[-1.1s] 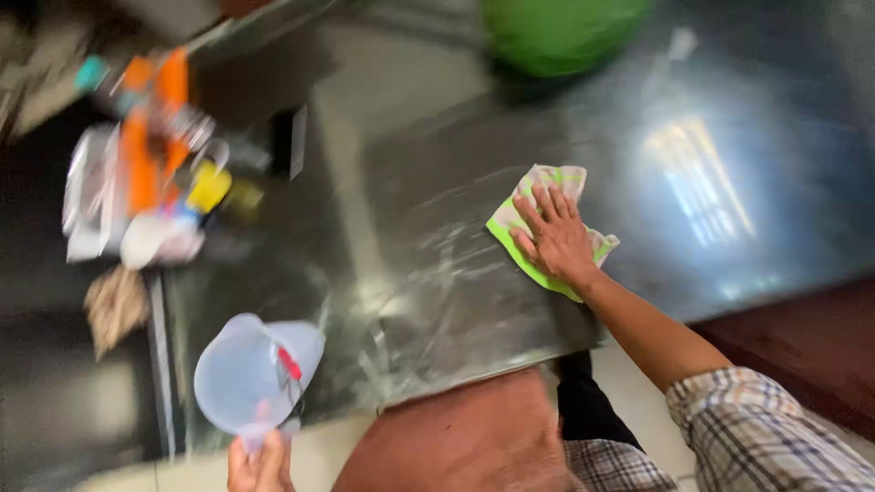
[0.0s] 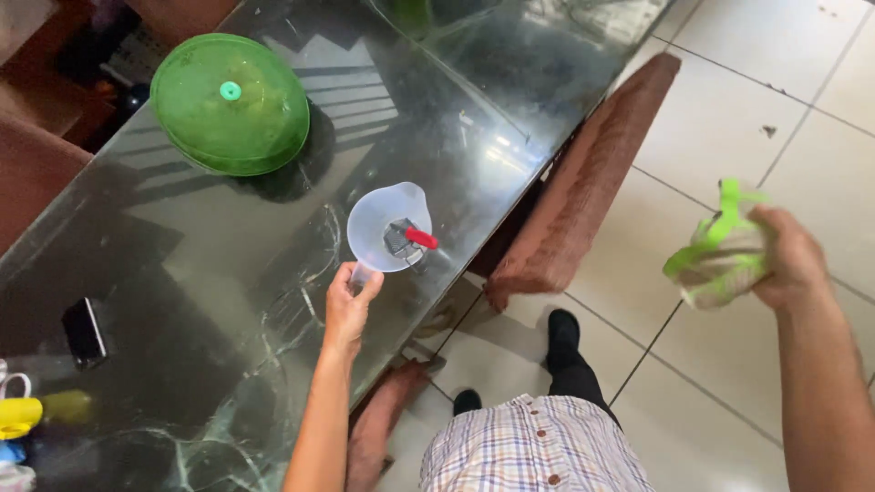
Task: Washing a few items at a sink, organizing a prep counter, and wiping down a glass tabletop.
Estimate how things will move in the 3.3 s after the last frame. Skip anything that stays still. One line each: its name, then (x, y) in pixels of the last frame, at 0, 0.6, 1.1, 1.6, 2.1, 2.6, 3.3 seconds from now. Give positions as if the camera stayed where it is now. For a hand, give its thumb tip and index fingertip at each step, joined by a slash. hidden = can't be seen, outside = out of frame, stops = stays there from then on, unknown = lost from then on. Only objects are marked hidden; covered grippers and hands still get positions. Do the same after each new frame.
green and white cloth: (719, 251) (564, 62) (481, 87) (427, 205) (453, 319) (449, 173) (444, 328)
translucent measuring jug with red-handled grater: (390, 230) (428, 313) (470, 380) (487, 333) (476, 341) (472, 333) (479, 338)
left hand: (380, 273)/(373, 269) (441, 353)/(431, 349) (503, 413)/(482, 407) (513, 354)/(498, 356) (497, 354)/(484, 359) (495, 353)/(481, 358) (495, 344)/(484, 350)
right hand: (763, 210)/(749, 213) (555, 23)/(566, 19) (491, 108)/(480, 95) (447, 213)/(421, 203) (472, 302)/(447, 314) (467, 198)/(445, 174) (441, 317)/(436, 317)

